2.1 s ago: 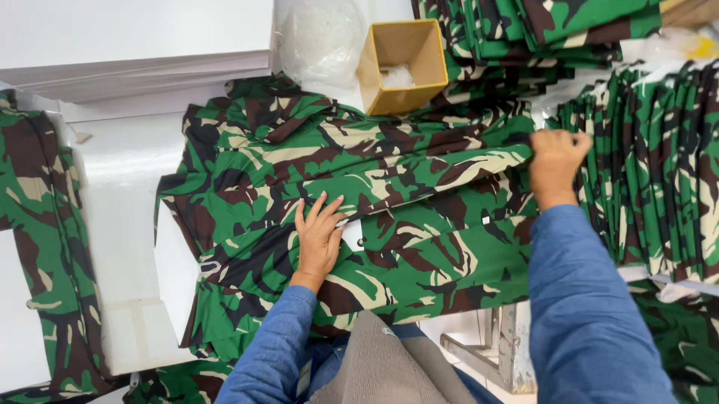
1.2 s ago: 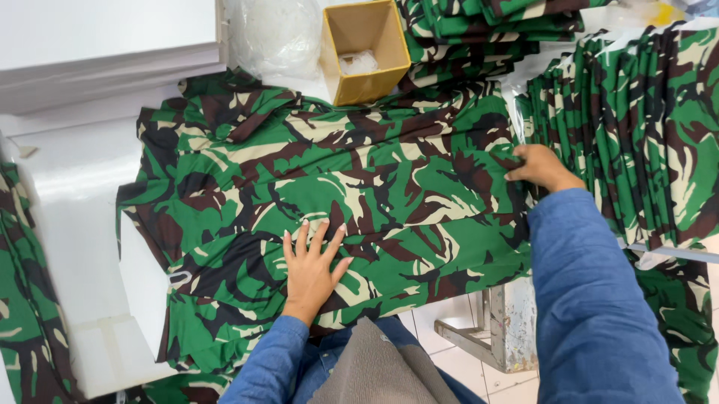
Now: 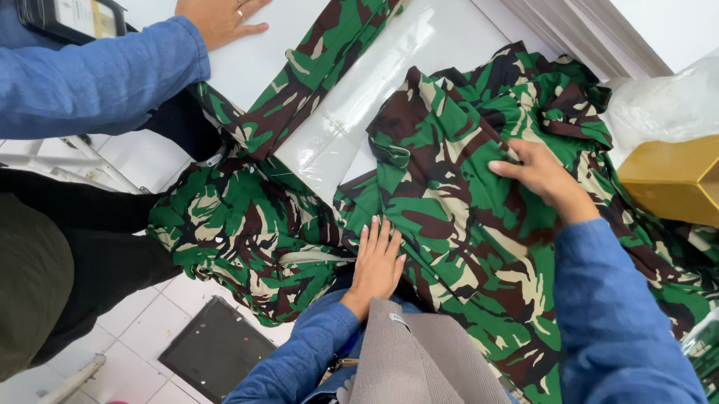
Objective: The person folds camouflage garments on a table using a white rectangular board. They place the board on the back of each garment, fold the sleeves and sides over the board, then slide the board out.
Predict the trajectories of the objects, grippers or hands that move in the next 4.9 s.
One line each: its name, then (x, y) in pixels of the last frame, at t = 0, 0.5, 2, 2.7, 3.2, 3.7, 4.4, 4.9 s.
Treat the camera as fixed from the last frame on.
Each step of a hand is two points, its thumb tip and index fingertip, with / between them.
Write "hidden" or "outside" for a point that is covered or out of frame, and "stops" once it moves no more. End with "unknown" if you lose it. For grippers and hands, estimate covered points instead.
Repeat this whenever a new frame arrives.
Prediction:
green camouflage shirt: (461, 213) (460, 231) (465, 221) (473, 214) (482, 227) (484, 232) (474, 229) (476, 228)
white folding board: (359, 171) hidden hidden hidden (488, 144) (475, 141) (511, 171) (515, 169)
left hand: (406, 254)/(400, 228) (444, 163)/(427, 146) (444, 128)/(439, 121) (528, 183)/(537, 149) (536, 166)/(526, 169) (522, 177)/(529, 158) (522, 177)/(524, 173) (528, 176)/(527, 172)
right hand: (478, 167)/(493, 165) (532, 194)/(538, 183) (536, 169)/(546, 165) (537, 186)/(547, 163) (537, 175)/(543, 178) (532, 170)/(545, 170) (619, 122)/(615, 118) (615, 135)/(602, 133)

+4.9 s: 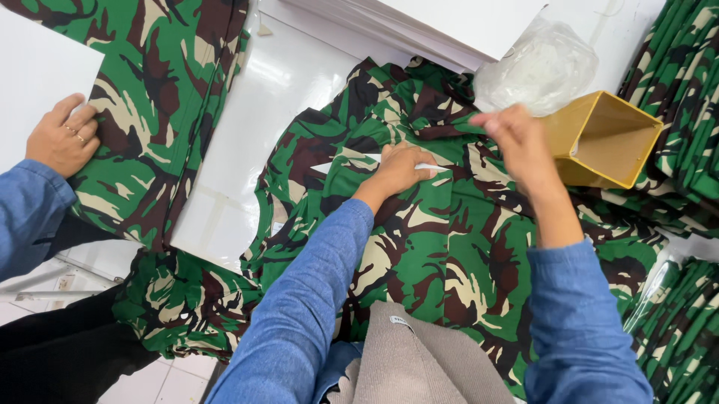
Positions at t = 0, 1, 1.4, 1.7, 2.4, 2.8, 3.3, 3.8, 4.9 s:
green camouflage shirt: (402, 241) (401, 243) (400, 239) (404, 237) (375, 238) (368, 241) (361, 240) (377, 243) (363, 237)
white folding board: (427, 167) (430, 167) (425, 165) (429, 166) (389, 157) (370, 156) (363, 161) (376, 163) (339, 163)
small clear plastic clip: hidden (449, 161) (438, 170) (445, 169) hidden hidden hidden hidden hidden
left hand: (436, 174)/(435, 169) (438, 174)/(436, 170) (438, 173)/(434, 169) (438, 174)/(436, 170) (350, 186)/(334, 165) (329, 163)/(324, 172) (320, 168)/(316, 180) (316, 172)/(314, 167) (321, 169)/(321, 162)
right hand: (485, 122)/(474, 121) (456, 152)/(452, 150) (439, 167)/(436, 165) (446, 175)/(444, 152) (390, 188)/(394, 160) (391, 163)/(404, 175) (391, 168)/(392, 163) (512, 81)/(519, 67) (330, 157)/(328, 156)

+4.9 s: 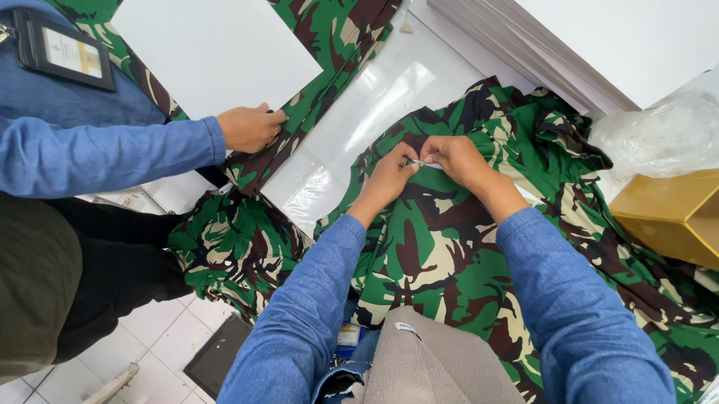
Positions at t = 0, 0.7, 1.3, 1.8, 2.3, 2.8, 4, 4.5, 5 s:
green camouflage shirt: (433, 241) (434, 248) (632, 263) hidden hidden hidden hidden hidden hidden
white folding board: (433, 166) (497, 177) outside hidden hidden hidden hidden hidden hidden
green camouflage shirt: hidden hidden (607, 352) (607, 352) (565, 316) (597, 343) (500, 298) (438, 344) (413, 359)
white folding board: (635, 39) (635, 39) (635, 39) (635, 39) (635, 39) (635, 39) (660, 52) hidden hidden
small clear plastic clip: (418, 163) (430, 168) (598, 143) hidden hidden hidden hidden hidden hidden
left hand: (415, 166)/(416, 160) (428, 185)/(412, 162) (589, 295)/(604, 273) (411, 197)/(411, 168) (473, 201)/(465, 173) (418, 157)/(430, 138) (380, 209)/(387, 185) (353, 210)/(343, 205) (339, 226)/(333, 221)
right hand: (425, 158)/(424, 156) (435, 197)/(446, 167) (567, 349)/(560, 327) outside (607, 314)/(636, 312) (602, 309)/(636, 304) (649, 76)/(655, 46) unknown

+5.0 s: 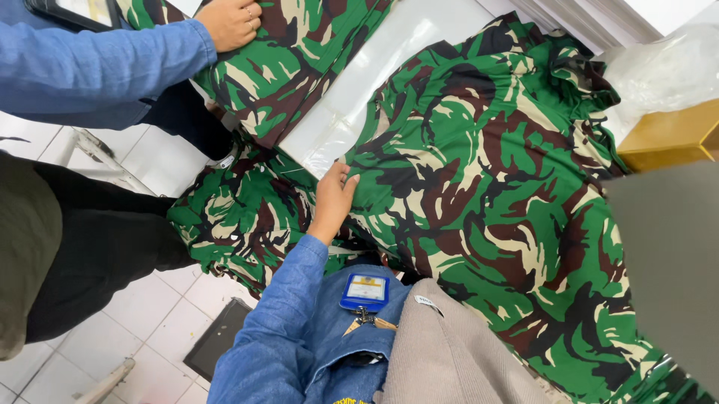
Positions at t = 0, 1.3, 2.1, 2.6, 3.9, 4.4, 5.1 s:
green camouflage shirt: (500, 213) (552, 222) (525, 241) (543, 232) (527, 238) (524, 240) (522, 243)
white folding board: hidden (459, 182) (462, 179) (457, 184) (460, 151) stops
left hand: (357, 179)/(349, 175) (342, 183)/(344, 178) (346, 180)/(346, 178) (349, 178)/(350, 182) (355, 221)/(345, 214) (347, 220)/(339, 223) (403, 194)/(399, 196)

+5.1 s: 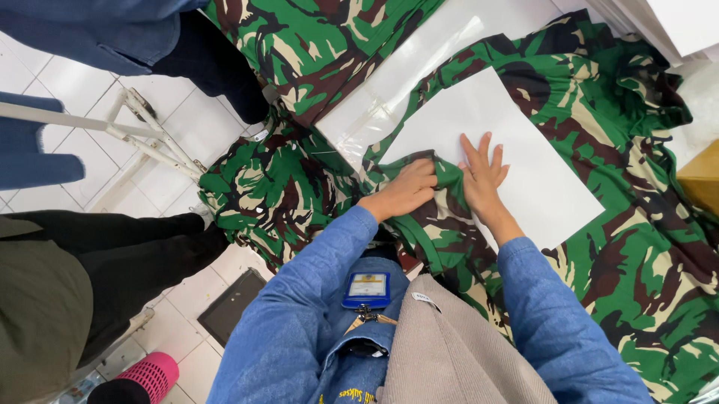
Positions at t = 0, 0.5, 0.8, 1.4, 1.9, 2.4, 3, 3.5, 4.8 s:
green camouflage shirt: (556, 258) (554, 255) (552, 264) (573, 267) (554, 273) (555, 267) (559, 263) (534, 212) (577, 241)
left hand: (435, 190)/(430, 192) (440, 198)/(437, 181) (456, 187)/(449, 168) (468, 198)/(481, 159) (466, 197)/(482, 160) (466, 197)/(482, 159) (465, 199)/(479, 159) (455, 169)/(470, 142) (449, 172)/(499, 102)
right hand: (459, 165)/(463, 137) (434, 215)/(473, 176) (470, 232)/(471, 209) (527, 303)/(529, 278) (643, 395)/(651, 395) (682, 383)/(687, 390) (627, 275)/(650, 271) (532, 103)/(533, 91) (618, 74)/(621, 75)

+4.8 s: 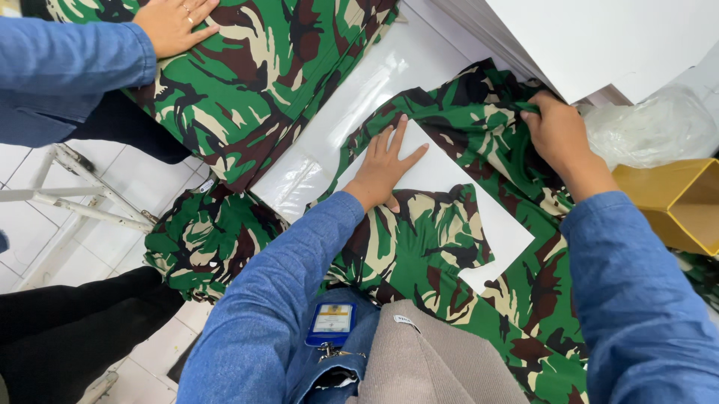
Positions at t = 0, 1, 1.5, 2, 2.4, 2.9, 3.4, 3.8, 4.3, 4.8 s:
green camouflage shirt: (517, 264) (492, 255) (490, 250) (487, 252) (493, 252) (501, 248) (494, 242) (489, 230) (456, 241) (453, 243)
small clear plastic clip: hidden hidden hidden hidden hidden hidden hidden (398, 192) (378, 182) (379, 183)
left hand: (391, 212)/(426, 144) (383, 194)/(375, 174) (378, 187)/(375, 187) (374, 185)/(373, 179) (386, 190)/(373, 173) (377, 188)/(372, 176) (376, 191)/(368, 178) (374, 191)/(364, 174) (371, 190)/(359, 174) (372, 190)/(357, 170)
right hand: (526, 112)/(529, 112) (387, 217)/(393, 206) (389, 204)/(391, 200) (387, 202)/(383, 189) (373, 215)/(371, 202) (680, 197)/(671, 187) (612, 171)/(608, 161) (400, 193)/(398, 191) (377, 178)/(378, 174) (385, 181)/(379, 180)

